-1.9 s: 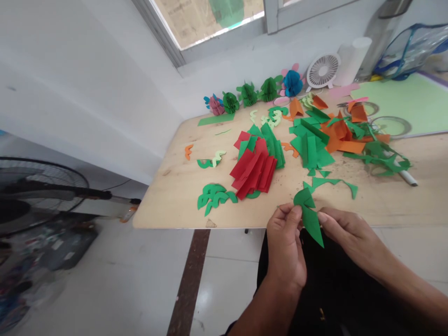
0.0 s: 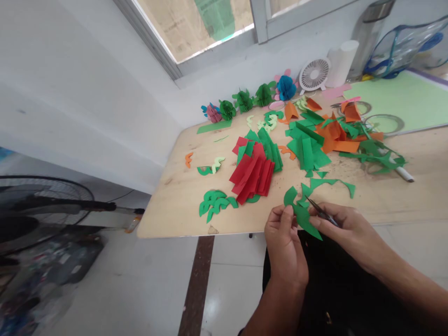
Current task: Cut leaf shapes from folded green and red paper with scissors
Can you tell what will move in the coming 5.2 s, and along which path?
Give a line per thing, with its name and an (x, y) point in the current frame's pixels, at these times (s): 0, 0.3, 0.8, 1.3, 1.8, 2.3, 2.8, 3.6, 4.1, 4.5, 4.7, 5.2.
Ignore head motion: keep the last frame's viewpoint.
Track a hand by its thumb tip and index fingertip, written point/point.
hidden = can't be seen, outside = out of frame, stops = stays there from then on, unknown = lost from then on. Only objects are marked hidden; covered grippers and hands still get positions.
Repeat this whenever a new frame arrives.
green folded paper leaf cutout: (302, 214) (305, 203) (310, 204) (303, 200) (308, 199) stops
small dark scissors: (323, 213) (329, 208) (332, 201) (333, 211) (320, 224) (317, 223) (316, 224) (314, 222) (314, 222) stops
left hand: (292, 206)/(290, 212) (308, 211)/(305, 212) (317, 219)/(312, 222) (304, 215)/(301, 217) (302, 210)/(299, 215) (302, 210)/(300, 214) (302, 210)/(301, 215) (302, 211)/(300, 214) (303, 211)/(301, 215) (299, 210)/(298, 213) stops
right hand: (308, 218)/(312, 227) (310, 212)/(317, 219) (314, 202)/(319, 212) (324, 202)/(322, 215) (318, 215)/(314, 237) (314, 216)/(315, 240) (313, 215)/(314, 239) (311, 215)/(314, 239) (309, 215)/(314, 242) (309, 216)/(317, 240) stops

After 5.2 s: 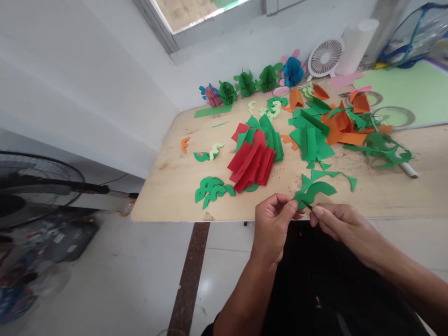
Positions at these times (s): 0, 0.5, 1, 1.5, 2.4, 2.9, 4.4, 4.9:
green folded paper leaf cutout: (310, 193) (307, 191) (299, 182) (303, 180) (301, 178) (302, 179) (300, 178) (297, 182)
small dark scissors: (312, 210) (311, 205) (310, 204) (313, 204) (309, 204) (309, 205) (308, 203) (308, 201)
left hand: (299, 200)/(297, 205) (297, 200)/(294, 204) (295, 194)/(292, 196) (300, 194)/(298, 200) (296, 193)/(297, 198) (296, 194)/(297, 198) (300, 192)/(297, 199) (295, 190)/(295, 201)
right hand: (310, 206)/(316, 231) (311, 203)/(317, 228) (311, 200)/(308, 222) (311, 199)/(320, 226) (307, 198)/(319, 225) (308, 198)/(319, 224) (306, 197)/(312, 220) (306, 198)/(319, 223)

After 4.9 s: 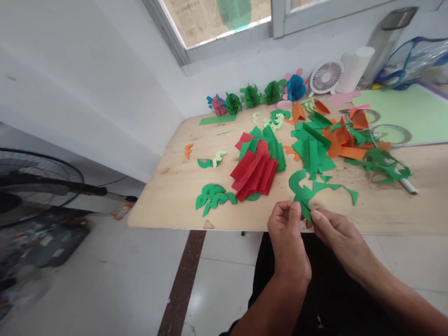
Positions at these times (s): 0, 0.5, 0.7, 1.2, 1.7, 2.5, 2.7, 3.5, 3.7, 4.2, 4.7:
green folded paper leaf cutout: (300, 193) (299, 194) (296, 193) (306, 198) (293, 194) (306, 207) (306, 207) (311, 206) (311, 207) (309, 210) (320, 217)
small dark scissors: (311, 213) (310, 213) (309, 212) (326, 206) (334, 200) (326, 202) (326, 202) (328, 207) (328, 208) (331, 204) (337, 210)
left hand: (298, 201)/(298, 213) (296, 204)/(299, 214) (292, 202)/(295, 213) (303, 206)/(303, 215) (292, 200)/(290, 208) (308, 216)/(314, 214) (312, 215)/(313, 215) (302, 208)/(299, 208) (309, 213)/(302, 210) (306, 217)/(301, 215) (297, 213)/(295, 210)
right hand: (309, 210)/(322, 236) (308, 211)/(314, 235) (310, 212)/(310, 233) (308, 210)/(311, 216) (320, 202)/(317, 205) (310, 203)/(308, 204) (309, 203)/(308, 206) (309, 209)/(305, 207) (309, 210)/(305, 209) (315, 206)/(312, 213) (323, 210)/(329, 225)

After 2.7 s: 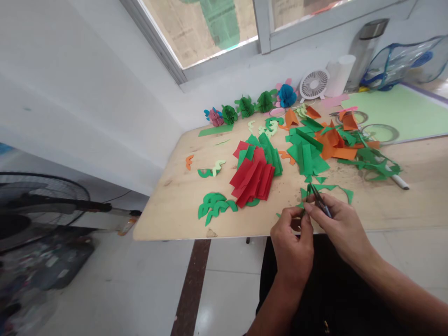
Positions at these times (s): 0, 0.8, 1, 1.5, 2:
green folded paper leaf cutout: (302, 208) (306, 207) (307, 208) (304, 211) (315, 217)
small dark scissors: (320, 202) (323, 207) (322, 207) (325, 203) (330, 209)
left hand: (308, 216)/(310, 215) (297, 209)/(295, 209) (304, 214)/(298, 211) (302, 218)/(298, 216) (294, 215)/(291, 212)
right hand: (305, 204)/(304, 207) (305, 210)/(301, 209) (305, 211)/(302, 211) (309, 206)/(308, 213) (317, 210)/(324, 224)

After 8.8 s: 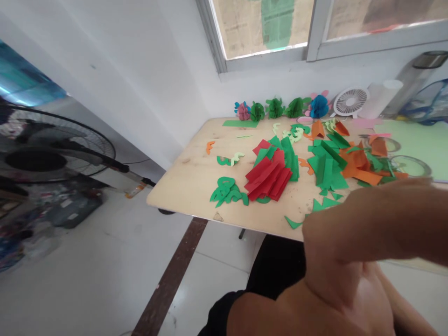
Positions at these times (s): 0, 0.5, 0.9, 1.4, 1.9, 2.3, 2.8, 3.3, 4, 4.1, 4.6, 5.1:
small dark scissors: hidden hidden (332, 187) (352, 200) (386, 217) (381, 223) (367, 227) (344, 219) (333, 241) (335, 240) (334, 235) (331, 230)
folded red paper strip: (259, 170) (259, 170) (259, 170) (259, 170) (259, 170) (263, 168) (261, 168) (308, 211) (295, 200) (298, 202) stops
pointed green paper scrap: (295, 223) (295, 223) (295, 223) (310, 203) (361, 170) (360, 180) stops

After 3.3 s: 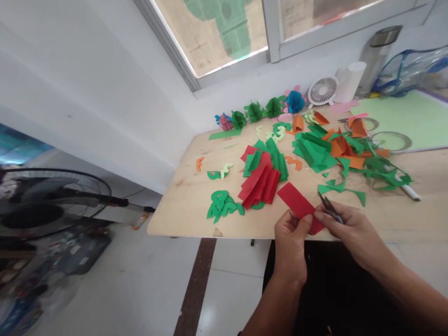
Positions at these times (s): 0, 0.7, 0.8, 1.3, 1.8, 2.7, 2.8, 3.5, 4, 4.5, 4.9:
small dark scissors: (331, 210) (326, 234) (327, 233) (325, 228) (322, 223) (321, 221) (321, 221) (318, 220) (317, 224) stops
folded red paper strip: (300, 207) (286, 200) (288, 201) (291, 201) (291, 200) (290, 202) (290, 202) (289, 202) (288, 204) stops
left hand: (311, 214)/(311, 211) (303, 203)/(303, 206) (306, 203)/(307, 207) (310, 202)/(309, 201) (310, 202)/(311, 205) (308, 201)/(311, 205) (307, 201)/(310, 204) (309, 203)/(309, 210) stops
right hand: (311, 214)/(313, 220) (320, 219)/(315, 237) (321, 216)/(320, 239) (321, 212)/(324, 238) (321, 211)/(326, 239) (320, 211)/(324, 240) (320, 210)/(324, 240) (318, 211)/(325, 241) (314, 214)/(322, 241) stops

